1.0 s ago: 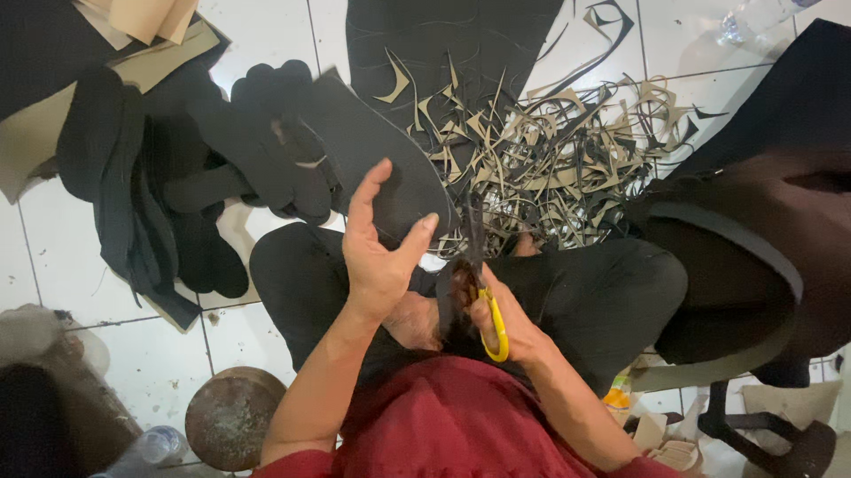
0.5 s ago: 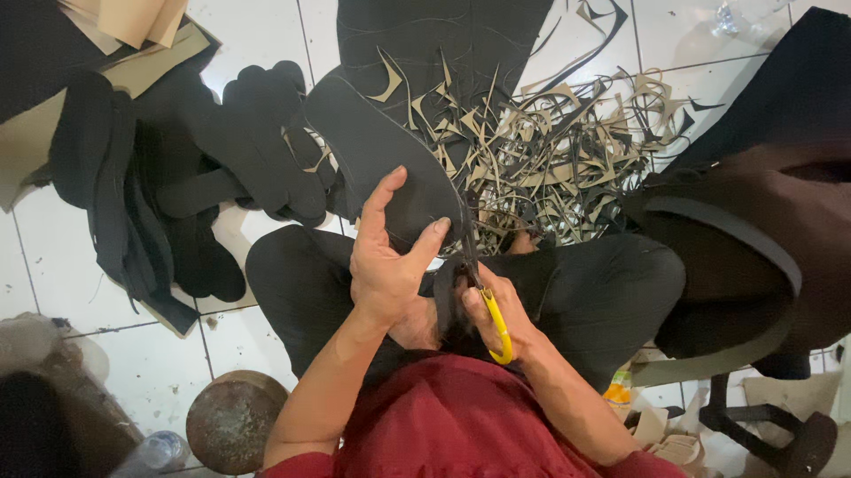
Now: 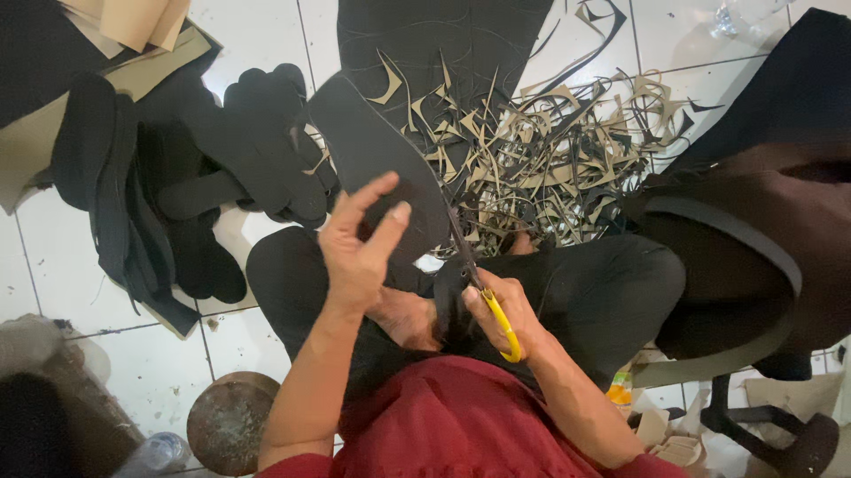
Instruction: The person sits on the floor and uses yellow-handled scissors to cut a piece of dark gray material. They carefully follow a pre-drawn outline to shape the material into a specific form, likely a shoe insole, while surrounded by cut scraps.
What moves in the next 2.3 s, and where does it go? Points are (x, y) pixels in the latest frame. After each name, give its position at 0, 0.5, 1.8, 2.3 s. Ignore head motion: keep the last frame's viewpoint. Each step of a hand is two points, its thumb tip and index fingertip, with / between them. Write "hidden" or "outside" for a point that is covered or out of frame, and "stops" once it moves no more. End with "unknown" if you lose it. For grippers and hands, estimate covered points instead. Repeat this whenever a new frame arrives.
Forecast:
dark gray insole-shaped piece of material: (380, 162) (389, 166) (406, 183) (419, 212)
left hand: (407, 209)/(388, 176) (424, 228)/(398, 182) (429, 255)/(417, 203) (435, 232)/(413, 171)
right hand: (474, 290)/(475, 304) (471, 285)/(462, 292) (480, 282)/(489, 294) (475, 296)/(465, 283)

